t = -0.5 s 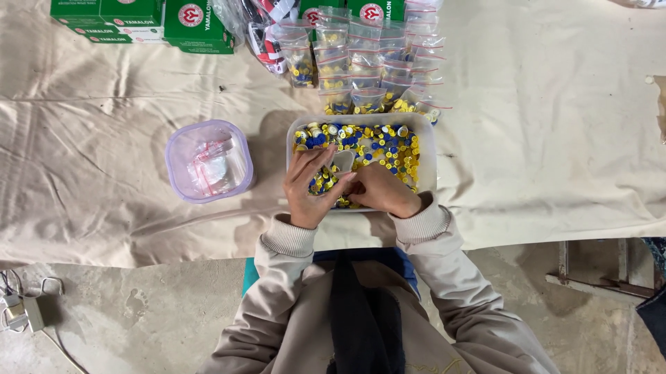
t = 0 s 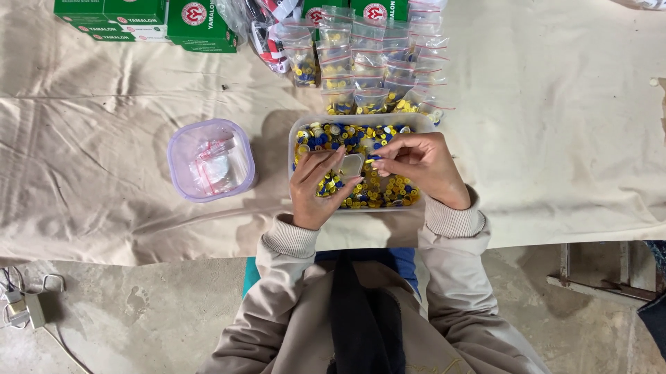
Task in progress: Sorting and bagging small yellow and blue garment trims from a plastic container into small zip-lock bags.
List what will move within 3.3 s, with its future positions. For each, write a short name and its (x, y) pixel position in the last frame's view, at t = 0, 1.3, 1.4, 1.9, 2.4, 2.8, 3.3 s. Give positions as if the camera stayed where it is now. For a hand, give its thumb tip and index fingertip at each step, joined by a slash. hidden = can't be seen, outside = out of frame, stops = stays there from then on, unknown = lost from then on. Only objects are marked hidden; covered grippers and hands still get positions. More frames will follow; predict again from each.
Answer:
small clear zip-lock bag: (350, 167) (349, 168) (349, 168) (349, 168) (325, 158) (333, 161) (347, 169)
small blue garment trim: (375, 158) (358, 160) (360, 158) (357, 159) hidden hidden hidden
left hand: (357, 174)/(343, 148) (358, 175)/(345, 152) (358, 175)/(344, 152) (358, 175)/(343, 152) (336, 165)/(316, 141) (344, 168)/(324, 145) (356, 178)/(340, 152)
right hand: (377, 167)/(374, 157) (355, 165)/(354, 157) (359, 163)/(359, 157) (359, 161)/(353, 155) (352, 179)/(353, 176) (341, 195)/(343, 194) (373, 172)/(372, 168)

